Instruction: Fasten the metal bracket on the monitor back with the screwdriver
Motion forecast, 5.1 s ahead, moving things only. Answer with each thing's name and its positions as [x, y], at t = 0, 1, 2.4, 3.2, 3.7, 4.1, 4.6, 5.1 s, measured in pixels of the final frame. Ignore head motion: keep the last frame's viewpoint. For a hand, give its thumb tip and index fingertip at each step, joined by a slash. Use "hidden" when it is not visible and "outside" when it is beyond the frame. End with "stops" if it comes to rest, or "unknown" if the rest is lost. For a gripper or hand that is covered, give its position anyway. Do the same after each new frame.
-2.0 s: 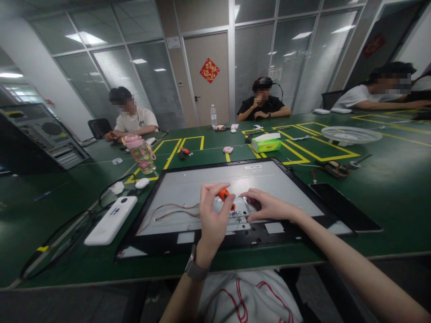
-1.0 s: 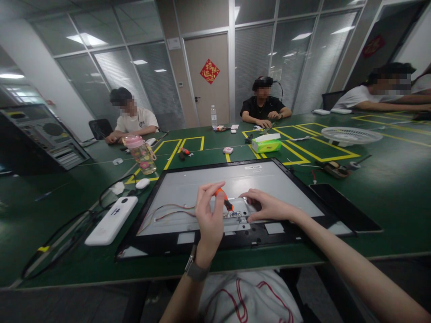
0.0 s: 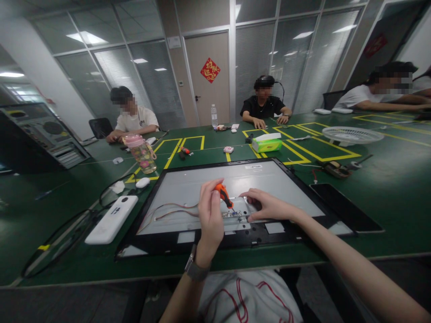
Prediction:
left hand: [218, 191]/[223, 182] [210, 189]/[215, 175] [222, 196]/[229, 188] [226, 196]/[227, 186] [226, 197]/[223, 189] [225, 197]/[223, 189] [215, 197]/[217, 184] [213, 196]/[215, 182]
right hand: [248, 222]/[238, 199] [248, 222]/[239, 200] [249, 216]/[244, 207] [248, 216]/[254, 220] stops

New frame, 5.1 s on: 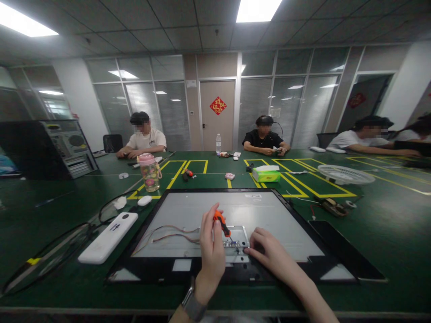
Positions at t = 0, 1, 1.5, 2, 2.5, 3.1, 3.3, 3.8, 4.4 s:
left hand: [215, 221]/[217, 206] [221, 221]/[221, 210] [221, 219]/[220, 209] [216, 219]/[219, 205] [218, 217]/[215, 204] [215, 216]/[218, 204] [224, 219]/[221, 210] [215, 218]/[219, 204] [220, 220]/[222, 207]

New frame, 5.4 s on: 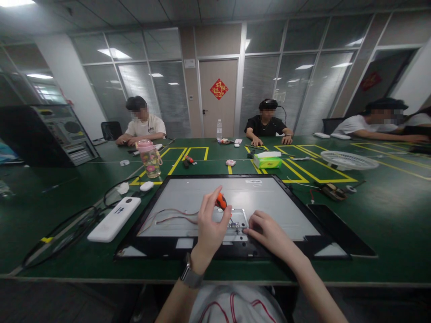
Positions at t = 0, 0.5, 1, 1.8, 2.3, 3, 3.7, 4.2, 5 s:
orange and black screwdriver: [223, 204] [193, 198] [201, 201] [202, 204] stops
left hand: [225, 204]/[222, 187] [197, 193]/[185, 183] [205, 199]/[198, 187] [199, 196]/[200, 189] [198, 197]/[201, 185] [193, 196]/[198, 187] [192, 195]/[195, 187] [196, 196]/[196, 187] [201, 199]/[199, 188]

